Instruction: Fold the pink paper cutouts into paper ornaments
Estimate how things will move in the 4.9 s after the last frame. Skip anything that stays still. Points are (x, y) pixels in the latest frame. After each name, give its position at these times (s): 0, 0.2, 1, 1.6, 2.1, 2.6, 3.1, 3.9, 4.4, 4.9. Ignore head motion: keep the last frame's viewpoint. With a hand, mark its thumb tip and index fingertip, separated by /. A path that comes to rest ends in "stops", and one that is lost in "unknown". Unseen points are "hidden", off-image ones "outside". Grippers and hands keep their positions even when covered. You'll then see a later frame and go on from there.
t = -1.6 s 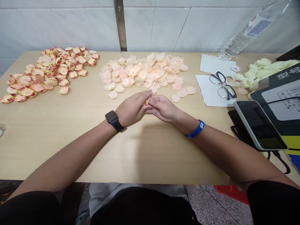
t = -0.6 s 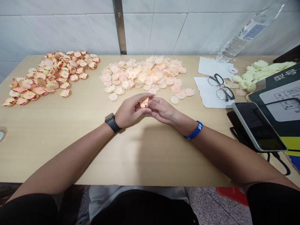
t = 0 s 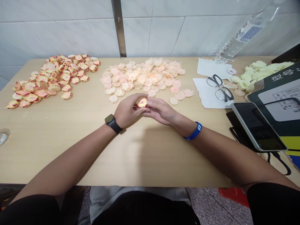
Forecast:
red-edged cream flower cutout stack: (142, 103) (142, 101) (141, 104) (139, 105) (139, 102) (140, 103) (136, 102) (136, 100) (137, 101) (139, 100)
left hand: (149, 108)/(148, 97) (150, 107)/(146, 96) (148, 102)/(146, 105) (149, 102)/(145, 109) (147, 99)/(143, 106) (146, 100)/(143, 104) (142, 98)/(141, 104) (143, 98)/(140, 98) (142, 95)/(140, 106) (145, 100)/(139, 102)

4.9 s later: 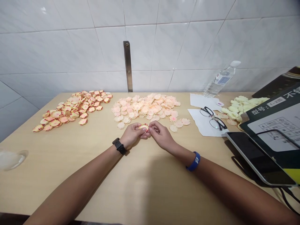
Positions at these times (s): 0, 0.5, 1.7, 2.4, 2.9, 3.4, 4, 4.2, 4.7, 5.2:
left hand: (150, 128)/(144, 129) (148, 123)/(147, 132) (149, 127)/(149, 134) (153, 130)/(153, 129) (149, 128)/(150, 128) (148, 133)/(149, 124) (146, 126)/(143, 121) (152, 130)/(151, 127) stops

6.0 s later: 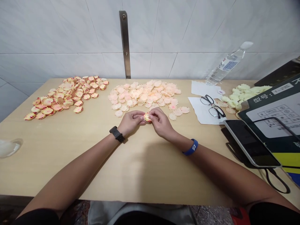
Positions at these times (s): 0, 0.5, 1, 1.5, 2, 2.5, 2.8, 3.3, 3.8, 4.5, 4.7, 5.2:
left hand: (146, 118)/(145, 115) (145, 117)/(145, 115) (145, 118)/(146, 115) (146, 119)/(147, 118) (148, 119)/(146, 117) (147, 117)/(144, 113) (153, 120)/(149, 120) (149, 118)/(146, 124) (148, 118)/(145, 118) (147, 117)/(143, 117) (146, 115)/(143, 120) (148, 119)/(143, 115)
right hand: (149, 115)/(150, 118) (150, 115)/(149, 118) (147, 119)/(146, 121) (147, 121)/(150, 125) (150, 121)/(151, 123) (149, 114)/(152, 114) (147, 118)/(148, 120) (150, 113)/(148, 116) (150, 114)/(147, 115) (148, 116)/(146, 118) (147, 116)/(146, 119) (145, 119)/(148, 124)

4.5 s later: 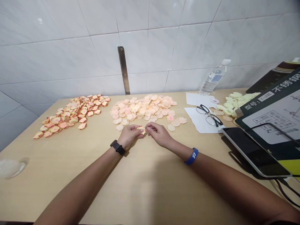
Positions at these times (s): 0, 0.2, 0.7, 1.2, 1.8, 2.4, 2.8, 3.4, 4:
left hand: (146, 129)/(142, 130) (145, 127)/(143, 132) (147, 131)/(142, 128) (143, 128)/(143, 133) (148, 131)/(143, 131) (144, 130)/(142, 137) (142, 129)/(143, 129) (143, 127)/(144, 130) (140, 129)/(141, 131)
right hand: (147, 128)/(146, 130) (146, 128)/(146, 131) (144, 132)/(148, 136) (142, 134)/(149, 136) (145, 131)/(146, 132) (144, 130)/(146, 133) (144, 130)/(146, 131) (145, 129)/(147, 130) (144, 132)/(146, 134)

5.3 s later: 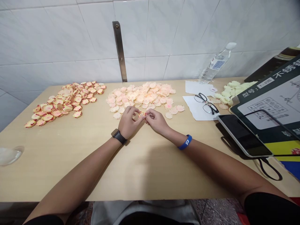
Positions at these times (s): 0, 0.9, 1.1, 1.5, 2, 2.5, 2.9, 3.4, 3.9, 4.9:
red-edged cream flower cutout stack: (143, 115) (145, 115) (144, 115) (145, 117) (145, 117) (147, 116) (145, 115) (144, 117) (140, 121) (138, 116)
pale pink flower cutout: hidden hidden hidden hidden (140, 114) (134, 109) (131, 106) hidden hidden hidden
left hand: (143, 116)/(140, 114) (144, 117)/(143, 116) (147, 120)/(144, 114) (143, 116)/(142, 117) (141, 115)/(140, 118) (135, 108)/(133, 111) (130, 110)/(131, 108) (144, 114)/(144, 114) (146, 118)/(145, 123) (140, 112)/(139, 116)

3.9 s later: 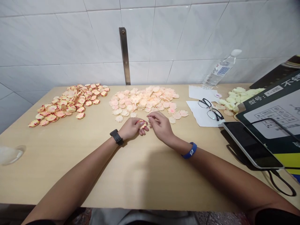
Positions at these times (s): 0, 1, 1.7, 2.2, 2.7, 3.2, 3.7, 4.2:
red-edged cream flower cutout stack: (143, 124) (140, 119) (143, 120) (146, 120) (146, 118) stops
left hand: (149, 122)/(148, 127) (142, 115)/(142, 120) (146, 114)/(141, 122) (145, 117)/(141, 125) (147, 121)/(144, 121) (141, 120)/(141, 123) stops
right hand: (149, 118)/(147, 119) (145, 120)/(147, 123) (143, 124)/(146, 126) (144, 123)/(148, 126) (145, 121)/(150, 124) (145, 123)/(150, 126) (145, 122)/(149, 125) (145, 122)/(146, 124)

